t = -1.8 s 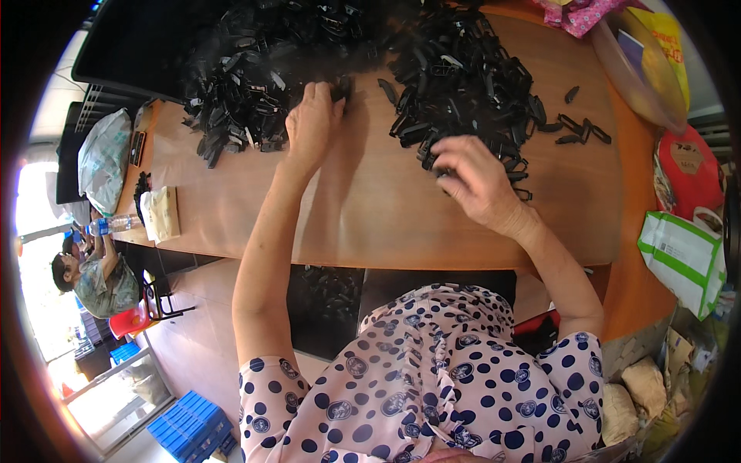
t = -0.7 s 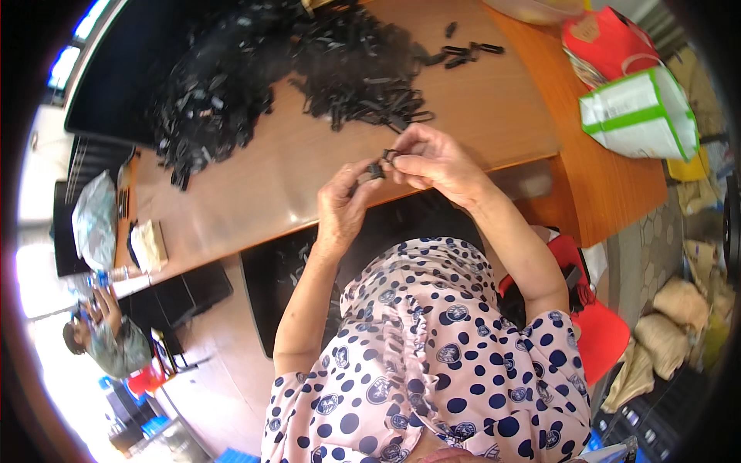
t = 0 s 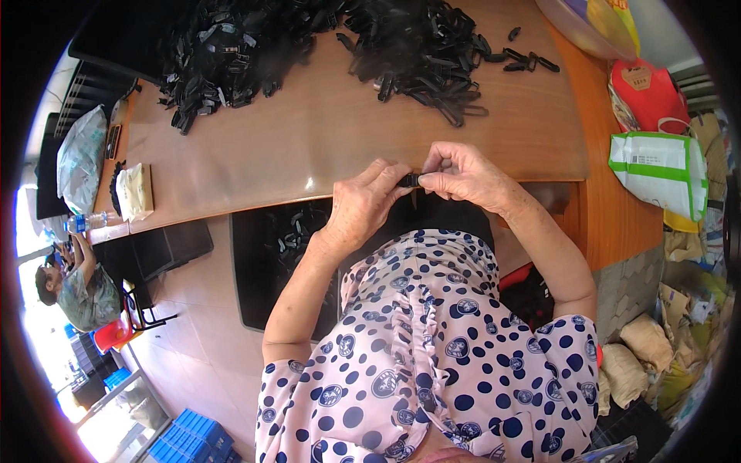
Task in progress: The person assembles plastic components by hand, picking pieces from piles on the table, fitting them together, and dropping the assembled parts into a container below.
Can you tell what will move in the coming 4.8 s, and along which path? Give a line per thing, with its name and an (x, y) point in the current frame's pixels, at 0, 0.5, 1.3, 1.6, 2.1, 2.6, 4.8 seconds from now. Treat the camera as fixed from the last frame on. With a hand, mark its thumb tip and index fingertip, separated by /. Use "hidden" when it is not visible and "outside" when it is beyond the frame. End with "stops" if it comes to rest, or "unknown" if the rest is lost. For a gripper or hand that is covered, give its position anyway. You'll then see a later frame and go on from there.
black plastic clip body: (406, 181) (392, 164) hidden hidden hidden hidden hidden
black plastic loop: (419, 181) (402, 175) hidden hidden hidden hidden hidden
black plastic clip body: hidden hidden hidden hidden (346, 111) (367, 124) hidden
black plastic loop: hidden hidden hidden (381, 78) (409, 112) (403, 125) hidden
black plastic clip body: hidden hidden hidden hidden (275, 135) (275, 135) (273, 172)
left hand: (403, 190)/(407, 171) (395, 175)/(397, 159) (279, 94)/(274, 93) (287, 72)/(276, 65) (337, 124)/(334, 110) (368, 134)/(371, 116) (280, 175)/(267, 170)
right hand: (422, 180)/(427, 177) (399, 160)/(386, 171) (397, 106)/(383, 98) (384, 83)/(378, 74) (412, 113)/(410, 104) (407, 124)/(406, 121) (394, 96)/(385, 92)

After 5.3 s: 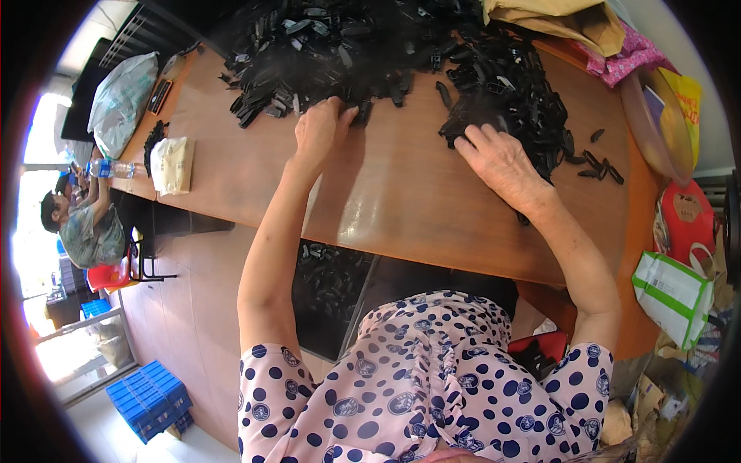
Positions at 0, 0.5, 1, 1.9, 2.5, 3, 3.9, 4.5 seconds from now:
black plastic clip body: hidden (396, 149) (455, 221) (459, 237) (418, 198) hidden hidden hidden
black plastic loop: hidden (489, 168) (479, 225) (468, 248) (428, 216) hidden hidden hidden
black plastic clip body: (364, 113) (364, 113) (364, 113) (364, 113) (364, 113) (369, 122) (472, 231) (475, 248)
black plastic loop: hidden hidden hidden hidden hidden (533, 191) (510, 229) (492, 245)
left hand: (352, 113)/(340, 110) (396, 159)/(391, 139) (455, 232)/(461, 212) (462, 253)/(464, 235) (427, 197)/(431, 188) (378, 127)/(367, 121) (477, 241)/(476, 226) (472, 254)/(474, 238)
right hand: (482, 156)/(474, 149) (503, 164)/(498, 159) (491, 222)/(490, 214) (482, 236)/(447, 233) (469, 241)/(478, 221) (538, 200)/(537, 185) (521, 233)/(524, 213) (493, 250)/(492, 243)

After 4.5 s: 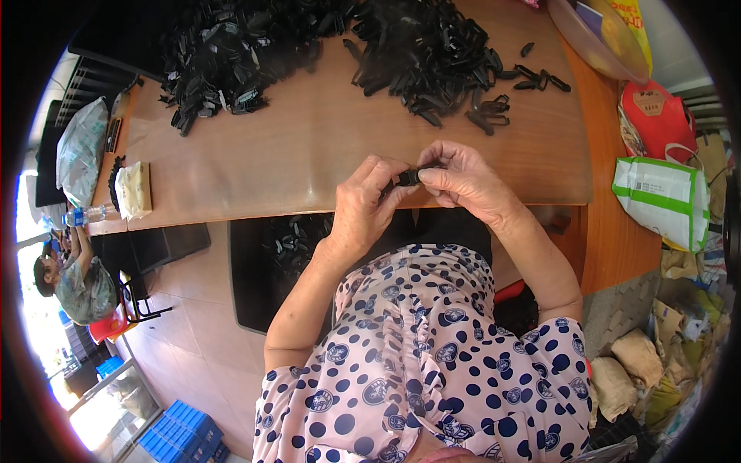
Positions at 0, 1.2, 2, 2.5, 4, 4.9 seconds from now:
black plastic clip body: (406, 178) (350, 139) hidden hidden hidden hidden
black plastic loop: (426, 171) (352, 156) hidden hidden hidden hidden
black plastic clip body: hidden hidden (319, 89) (358, 142) (382, 204) (313, 232)
black plastic loop: hidden hidden (380, 85) (391, 127) (394, 201) (322, 234)
left hand: (408, 187)/(404, 170) (342, 123)/(352, 131) (317, 93)/(321, 87) (364, 147)/(368, 142) (379, 214)/(381, 191) (319, 241)/(331, 224)
right hand: (426, 175)/(425, 170) (365, 147)/(361, 149) (393, 94)/(397, 87) (392, 126)/(392, 117) (396, 200)/(403, 200) (320, 236)/(328, 252)

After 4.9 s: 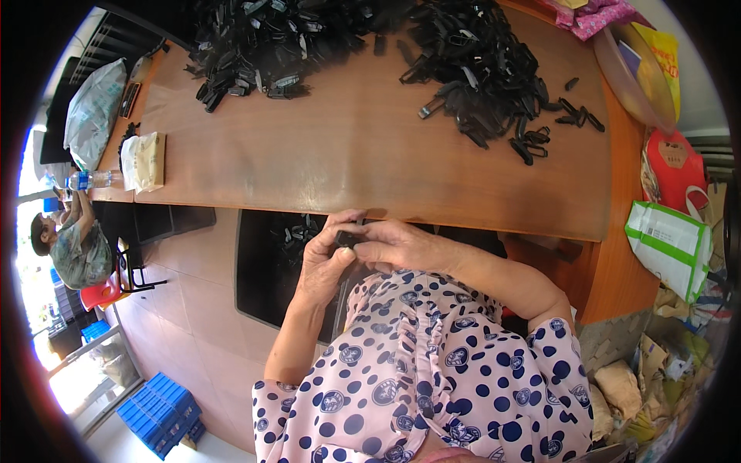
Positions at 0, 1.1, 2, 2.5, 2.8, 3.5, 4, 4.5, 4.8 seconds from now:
black plastic clip body: hidden hidden (405, 154) (434, 181) (417, 186) (408, 207) (404, 202) (382, 181) hidden
black plastic loop: (431, 108) hidden (433, 158) (447, 169) (439, 186) (420, 205) (413, 213) (391, 185) hidden
left hand: (354, 250)/(365, 232) (286, 102)/(286, 86) (390, 133)/(394, 133) (424, 183)/(430, 171) (421, 198)/(420, 179) (408, 214)/(406, 199) (410, 218)/(408, 196) (380, 182)/(392, 178) (269, 126)/(268, 112)
right hand: (354, 244)/(357, 260) (441, 117)/(430, 108) (439, 158)/(440, 150) (456, 168)/(452, 162) (451, 182)/(447, 177) (426, 204)/(432, 200) (414, 194)/(389, 204) (390, 185)/(376, 201) (444, 195)/(449, 178)

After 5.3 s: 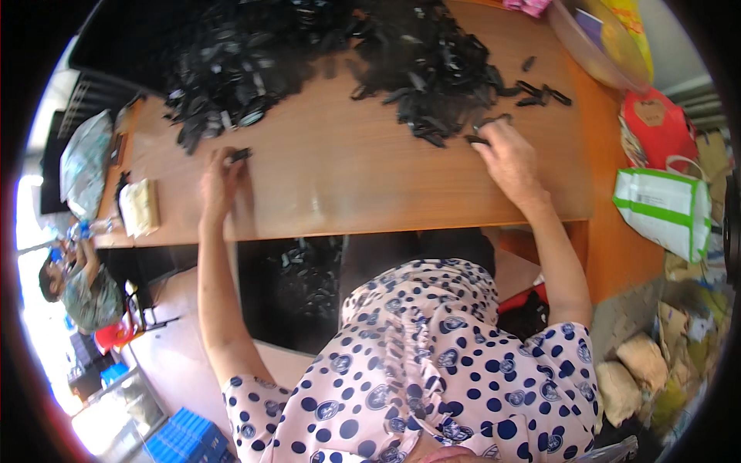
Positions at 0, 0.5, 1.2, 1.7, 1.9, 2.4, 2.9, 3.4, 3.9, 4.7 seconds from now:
black plastic clip body: (237, 155) (355, 191) (389, 219) (361, 239) (349, 246) (296, 257) hidden hidden hidden hidden
black plastic loop: (477, 140) (426, 180) (407, 216) (377, 234) (368, 243) (319, 263) hidden hidden hidden hidden
black plastic clip body: hidden hidden hidden hidden hidden (255, 118) (255, 118) (255, 118) (283, 107) (372, 178)
black plastic loop: hidden hidden hidden hidden hidden hidden hidden hidden (402, 91) (392, 178)
left hand: (238, 162)/(234, 148) (353, 194)/(351, 176) (389, 223)/(390, 207) (370, 243)/(364, 223) (364, 254)/(357, 233) (310, 264)/(326, 244) (251, 257)/(237, 242) (258, 120)/(246, 124) (286, 116)/(273, 106) (377, 188)/(375, 163)
right hand: (480, 146)/(487, 136) (431, 183)/(430, 172) (415, 219)/(407, 208) (379, 232)/(385, 230) (368, 240)/(374, 241) (308, 256)/(310, 272) (328, 229)/(329, 208) (408, 104)/(400, 99) (402, 97)/(406, 91) (396, 177)/(395, 169)

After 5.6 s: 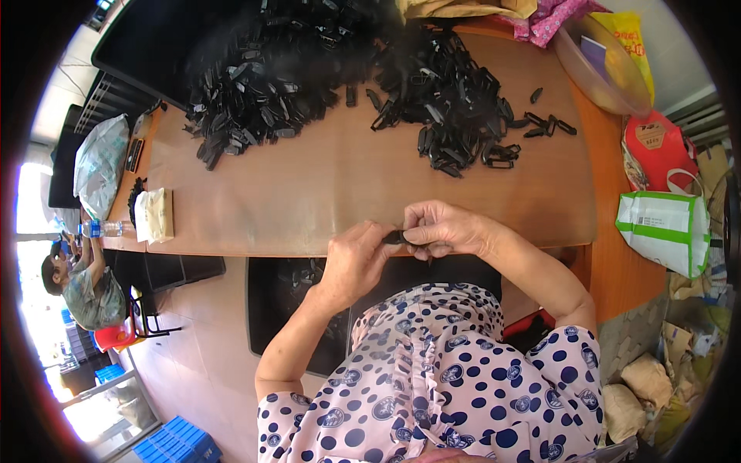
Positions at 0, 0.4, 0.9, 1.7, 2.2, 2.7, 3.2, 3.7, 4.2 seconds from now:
black plastic clip body: (394, 237) (392, 199) (362, 134) hidden hidden hidden hidden hidden hidden
black plastic loop: (408, 237) (408, 214) hidden hidden hidden hidden hidden hidden hidden
black plastic clip body: hidden hidden hidden (344, 135) (377, 187) (437, 184) (428, 183) (428, 197) (422, 230)
black plastic loop: hidden hidden hidden hidden hidden hidden (452, 177) (447, 194) (435, 230)
left hand: (388, 245)/(391, 231) (391, 205)/(398, 197) (381, 138)/(385, 137) (347, 144)/(349, 127) (392, 191)/(383, 182) (446, 189)/(446, 175) (431, 194)/(433, 174) (423, 208)/(428, 188) (419, 239)/(422, 221)
right hand: (407, 238)/(412, 236) (412, 194)/(375, 213) (434, 176)/(422, 180) (515, 123)/(519, 114) (504, 121)/(492, 116) (461, 144)/(462, 139) (467, 168)/(459, 165) (455, 192)/(455, 188) (433, 228)/(434, 231)

